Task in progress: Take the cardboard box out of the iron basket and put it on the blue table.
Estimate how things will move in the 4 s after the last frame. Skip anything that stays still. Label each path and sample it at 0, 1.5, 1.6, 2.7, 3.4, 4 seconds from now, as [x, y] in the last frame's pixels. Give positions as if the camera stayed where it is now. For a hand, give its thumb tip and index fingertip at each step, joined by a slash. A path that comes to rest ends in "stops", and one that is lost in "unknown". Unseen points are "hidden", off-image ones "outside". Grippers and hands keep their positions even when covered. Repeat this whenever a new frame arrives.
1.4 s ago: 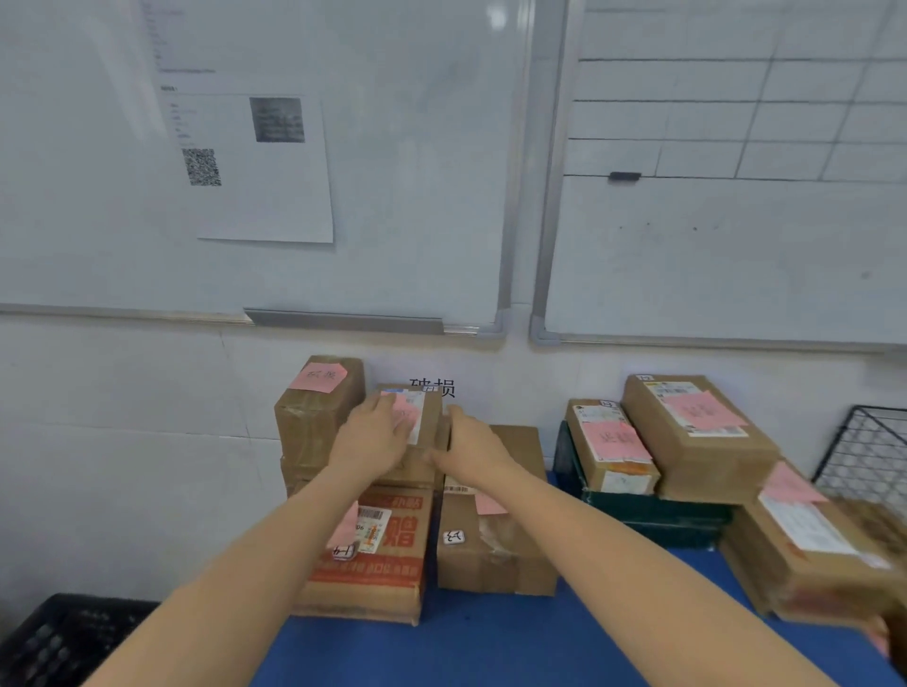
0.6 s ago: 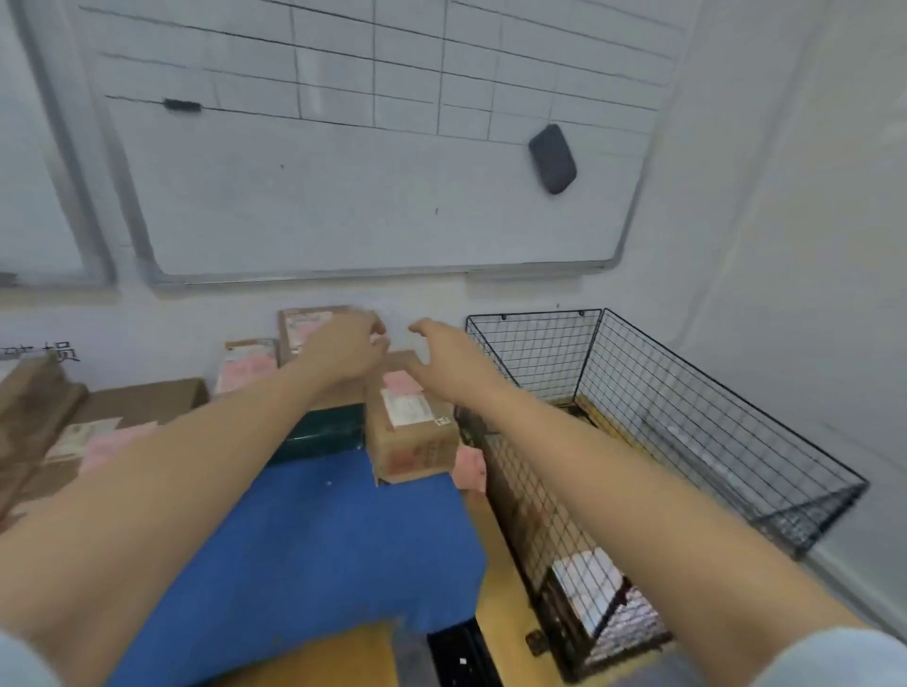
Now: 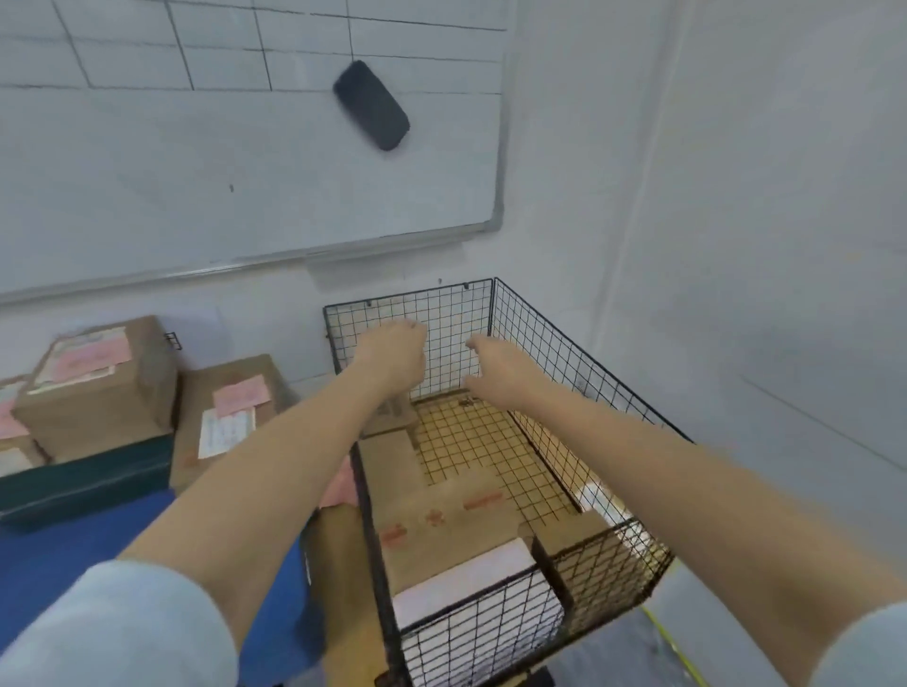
small cardboard box with pink note: [390, 415] [396, 411] [402, 402] [441, 353] [412, 350] [433, 341]
left hand: [417, 348]/[418, 335] [404, 383]/[382, 387] [408, 374]/[383, 376] [443, 351]/[426, 339] [422, 329]/[377, 339] [437, 339]/[415, 324]
right hand: [468, 376]/[467, 336] [412, 401]/[409, 373] [415, 397]/[418, 355] [445, 313]/[466, 340] [422, 346]/[443, 332] [441, 323]/[453, 311]

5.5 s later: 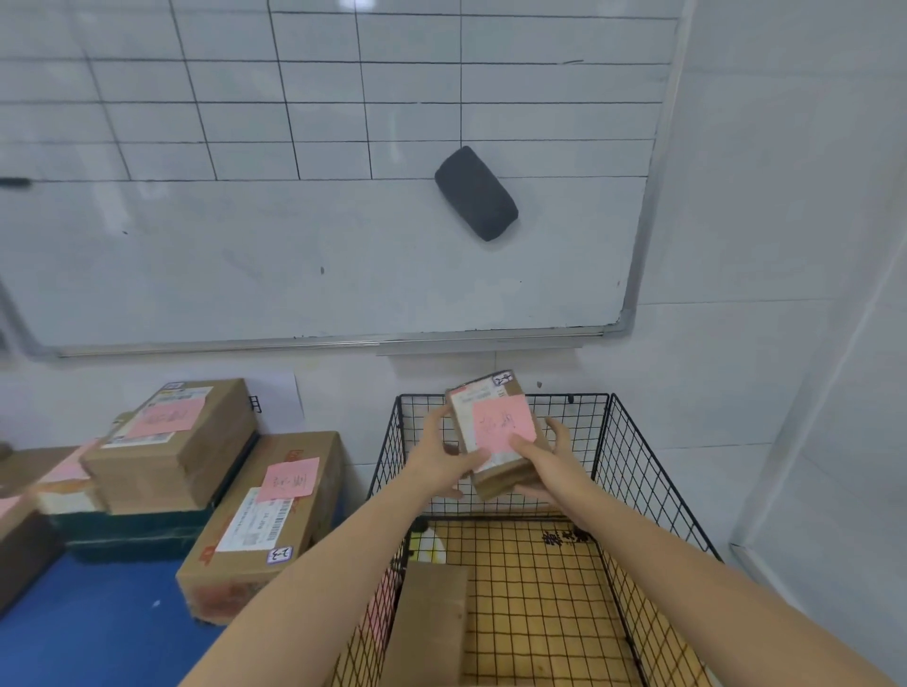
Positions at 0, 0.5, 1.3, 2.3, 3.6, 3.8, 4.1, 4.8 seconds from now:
small cardboard box with pink note: [493, 433] [485, 425] [404, 397] [283, 429] [285, 434] [282, 438] [263, 441] [263, 441]
left hand: [486, 457]/[454, 408] [463, 438]/[447, 402] [357, 399]/[349, 373] [220, 421]/[224, 401] [250, 465]/[254, 425] [252, 432]/[256, 392] [326, 417]/[328, 381] [465, 524]/[442, 494]
right hand: [503, 445]/[538, 416] [476, 444]/[518, 418] [445, 482]/[502, 425] [243, 452]/[272, 412] [265, 465]/[284, 429] [279, 446]/[297, 410] [377, 436]/[401, 394] [502, 527]/[504, 488]

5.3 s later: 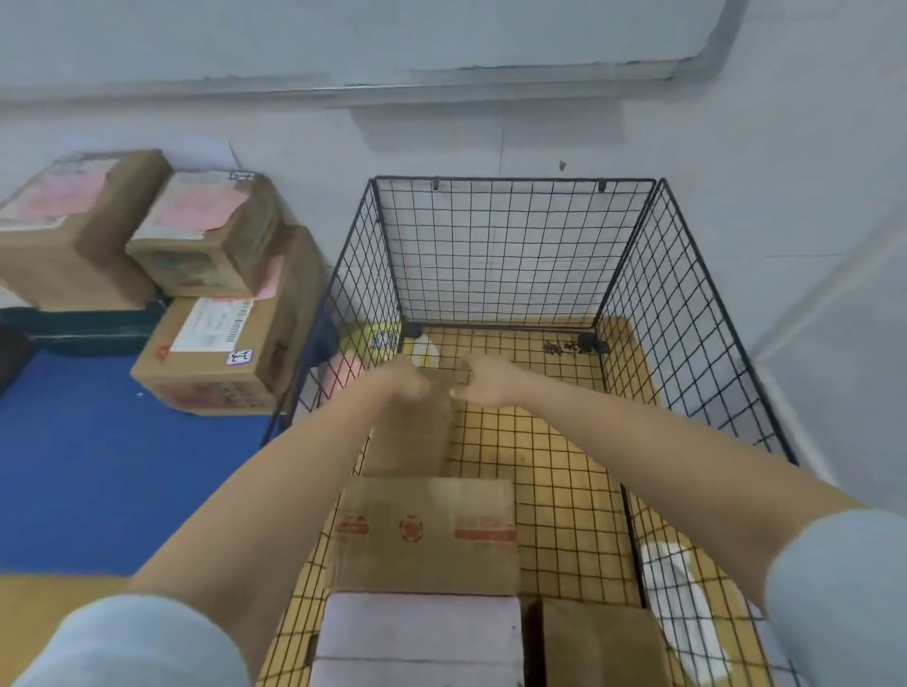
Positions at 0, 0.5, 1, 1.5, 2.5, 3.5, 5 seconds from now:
long cardboard box with blue note: [415, 424] [448, 380] [492, 301] [492, 257] [488, 257] [485, 247] [478, 265]
left hand: [427, 387]/[398, 361] [442, 312]/[417, 311] [480, 290]/[462, 262] [467, 303]/[443, 271] [439, 267]/[407, 251] [459, 212]/[411, 206] [454, 251]/[426, 234]
right hand: [448, 390]/[461, 362] [452, 325]/[484, 308] [495, 317]/[533, 244] [504, 303]/[528, 257] [528, 267]/[557, 247] [508, 262]/[524, 249] [485, 282]/[511, 235]

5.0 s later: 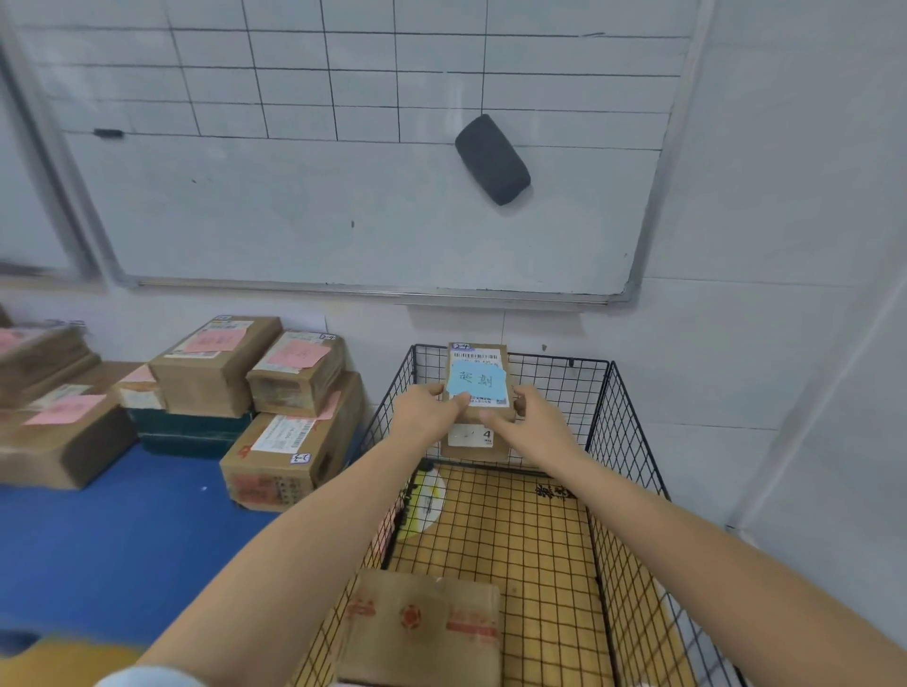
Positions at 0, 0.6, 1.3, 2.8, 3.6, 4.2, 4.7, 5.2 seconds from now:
long cardboard box with blue note: [478, 398] [414, 405] [45, 498] [112, 480] [120, 483] stops
left hand: [465, 392]/[448, 381] [387, 406]/[378, 381] outside/[2, 488] [81, 481]/[92, 469] [157, 392]/[183, 357] [456, 437]/[458, 394] [442, 561]/[430, 514] [435, 601]/[400, 579]
right hand: [482, 412]/[501, 386] [397, 463]/[466, 413] [83, 593]/[181, 481] [86, 508]/[137, 462] [143, 419]/[186, 371] [483, 483]/[516, 441] [462, 593]/[481, 560] [465, 589]/[481, 586]

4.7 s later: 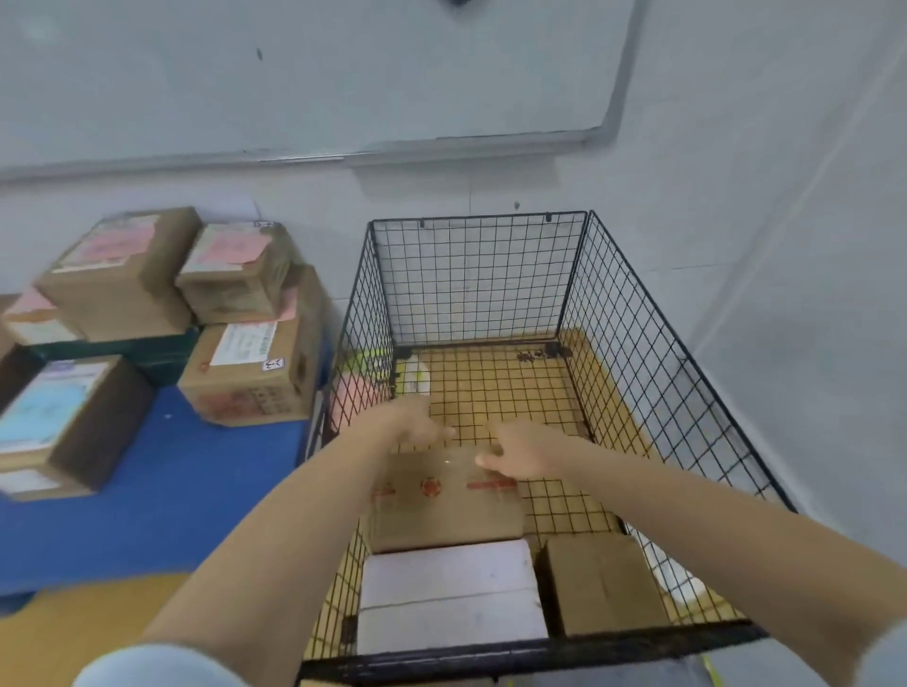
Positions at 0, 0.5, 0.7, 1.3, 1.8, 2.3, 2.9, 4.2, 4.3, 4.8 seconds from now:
wide cardboard box with red print and pink note: [445, 497] [449, 500] [465, 488] [472, 367] [476, 348] [475, 341] [487, 317] [465, 256] [444, 231] [134, 229]
left hand: [451, 434]/[426, 395] [451, 469]/[409, 459] [462, 450]/[431, 445] [451, 365]/[410, 332] [435, 350]/[413, 317] [448, 329]/[425, 284] [487, 345]/[462, 298] [452, 271]/[408, 251] [429, 246]/[384, 226] [94, 241]/[87, 223]
right hand: [477, 458]/[486, 426] [478, 453]/[489, 448] [489, 431]/[494, 417] [513, 375]/[534, 338] [504, 385]/[552, 308] [502, 356]/[529, 334] [509, 338]/[528, 338] [499, 349]/[552, 271] [488, 344]/[544, 264] [292, 299]/[359, 230]

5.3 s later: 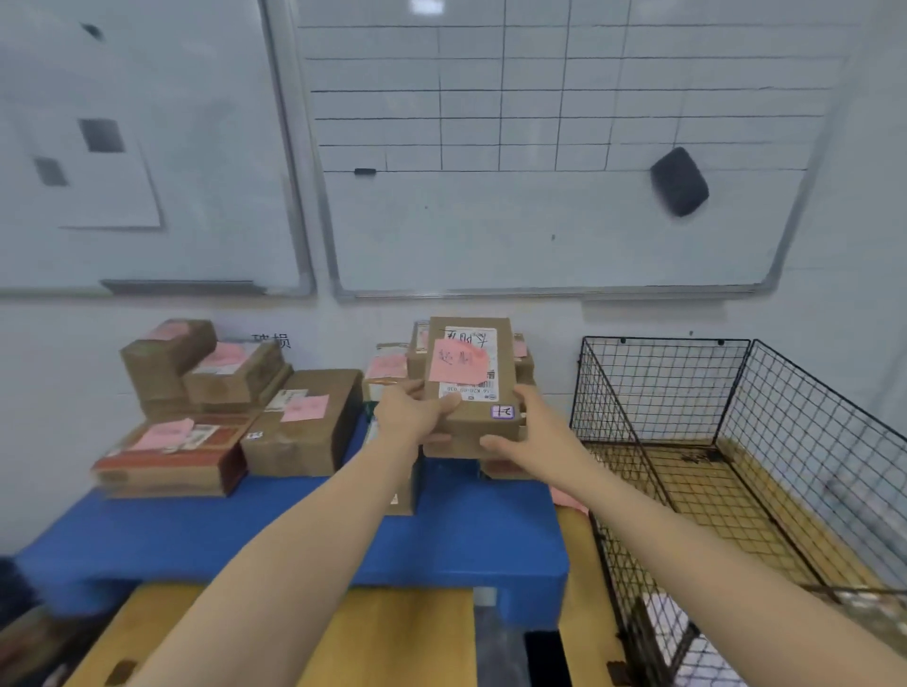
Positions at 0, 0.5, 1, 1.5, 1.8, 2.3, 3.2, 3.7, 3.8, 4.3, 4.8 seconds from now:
wide cardboard box with red print and pink note: [471, 385] [471, 440] [462, 455] [445, 462] [448, 460] [463, 354] [438, 323] [442, 316] [432, 313] stops
left hand: [462, 397]/[425, 383] [457, 445]/[432, 434] [444, 467]/[418, 454] [427, 471]/[401, 458] [429, 468]/[403, 454] [447, 356]/[421, 345] [424, 294]/[405, 286] [444, 292]/[416, 279] [483, 293]/[459, 270] [685, 398]/[665, 369] [718, 525]/[689, 505]
right hand: [481, 439]/[508, 385] [480, 468]/[503, 422] [475, 488]/[487, 444] [460, 491]/[465, 455] [461, 486]/[468, 453] [470, 386]/[485, 352] [451, 311]/[459, 287] [485, 315]/[501, 287] [510, 317]/[526, 286] [730, 404]/[746, 365] [741, 524]/[729, 503]

